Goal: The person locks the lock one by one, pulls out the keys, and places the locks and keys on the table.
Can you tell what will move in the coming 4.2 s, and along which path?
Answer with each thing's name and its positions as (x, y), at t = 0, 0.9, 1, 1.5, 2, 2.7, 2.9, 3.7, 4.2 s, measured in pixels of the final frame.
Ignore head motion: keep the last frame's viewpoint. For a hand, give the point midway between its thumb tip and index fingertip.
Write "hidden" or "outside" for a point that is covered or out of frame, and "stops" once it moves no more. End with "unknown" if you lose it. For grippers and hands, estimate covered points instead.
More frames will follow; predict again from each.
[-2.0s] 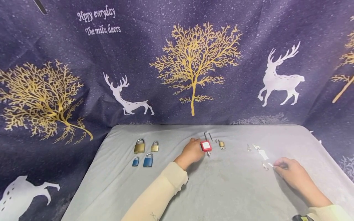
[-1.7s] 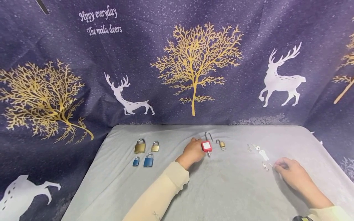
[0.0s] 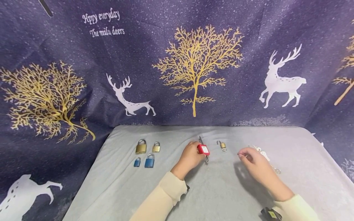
red padlock: (204, 150) (209, 154) (210, 155) (212, 157) (213, 157) (214, 156) (215, 155) (214, 154) (209, 148)
long silver key with ring: (207, 159) (212, 164) (213, 165) (214, 168) (214, 168) (213, 166) (213, 165) (213, 164) (210, 158)
left hand: (202, 152) (208, 157) (209, 158) (213, 161) (214, 157) (213, 153) (214, 153) (213, 150) (208, 145)
right hand: (239, 155) (214, 147) (214, 145) (211, 141) (212, 141) (216, 135) (218, 135) (216, 138) (214, 135)

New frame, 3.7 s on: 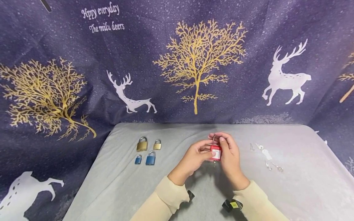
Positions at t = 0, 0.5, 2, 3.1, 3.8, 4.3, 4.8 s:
red padlock: (216, 152) (211, 146) (200, 137) (197, 135) (193, 134) (193, 135) (186, 131)
long silver key with ring: (214, 163) (211, 156) (204, 145) (203, 145) (200, 147) stops
left hand: (215, 148) (210, 143) (198, 136) (195, 136) (191, 133) (190, 132) (184, 127)
right hand: (218, 136) (215, 133) (202, 150) (201, 147) (200, 151) stops

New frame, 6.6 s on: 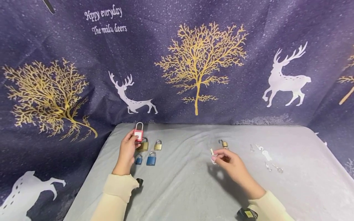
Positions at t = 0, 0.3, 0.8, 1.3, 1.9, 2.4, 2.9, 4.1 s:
red padlock: (138, 135) (133, 137) (131, 145) (132, 147) stops
long silver key with ring: (213, 155) (216, 156) (221, 156) (227, 155) (240, 153) (256, 148) (268, 147) (274, 151)
left hand: (135, 133) (129, 136) (128, 145) (129, 147) stops
right hand: (212, 157) (216, 159) (221, 160) (227, 160) (241, 157) (257, 151) (269, 150) (279, 153)

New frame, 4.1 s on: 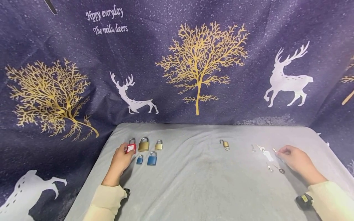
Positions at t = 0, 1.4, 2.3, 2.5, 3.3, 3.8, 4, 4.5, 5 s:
small brass padlock: (226, 144) (226, 144) (226, 144) (226, 144) (219, 149) (213, 152) (211, 154) (207, 157) (207, 158)
small silver key: (227, 149) (227, 149) hidden hidden hidden (214, 157) (212, 160) (209, 164) hidden
left hand: (128, 148) (150, 144) (170, 148) (174, 150) (187, 151) (196, 150) (198, 150) (203, 154) (204, 153)
right hand: (280, 154) (242, 146) (227, 146) (226, 146) (219, 151) (215, 154) (212, 156) (208, 161) (206, 161)

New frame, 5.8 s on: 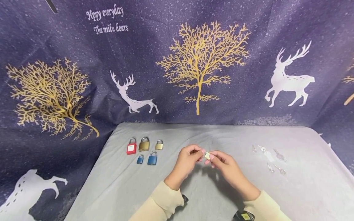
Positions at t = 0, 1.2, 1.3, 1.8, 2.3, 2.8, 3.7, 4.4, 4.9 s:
small brass padlock: (207, 156) (207, 155) (207, 154) (206, 154) (205, 153) (203, 150) (187, 147) (167, 148) (149, 151)
small silver key: hidden (211, 158) (211, 158) (211, 158) (210, 156) (208, 155) (215, 153) (227, 151) (237, 155)
left hand: (204, 153) (204, 152) (204, 152) (204, 151) (202, 150) (200, 148) (186, 142) (166, 145) (147, 148)
right hand: (207, 157) (210, 158) (210, 158) (210, 157) (210, 157) (209, 156) (217, 155) (227, 155) (237, 157)

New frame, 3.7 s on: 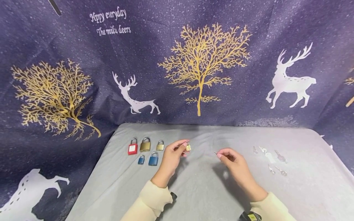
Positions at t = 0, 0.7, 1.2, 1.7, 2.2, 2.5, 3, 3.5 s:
small brass padlock: (188, 148) (169, 149) (150, 152) (137, 156) (131, 163) (132, 166) stops
small silver key: (216, 153) (228, 152) (238, 156) (246, 162) (252, 166) (254, 165) (256, 165) hidden
left hand: (187, 143) (167, 146) (148, 149) (135, 152) (129, 160) (130, 164) (132, 166) (134, 161)
right hand: (218, 156) (229, 156) (238, 158) (247, 164) (255, 168) (257, 168) (258, 168) (256, 162)

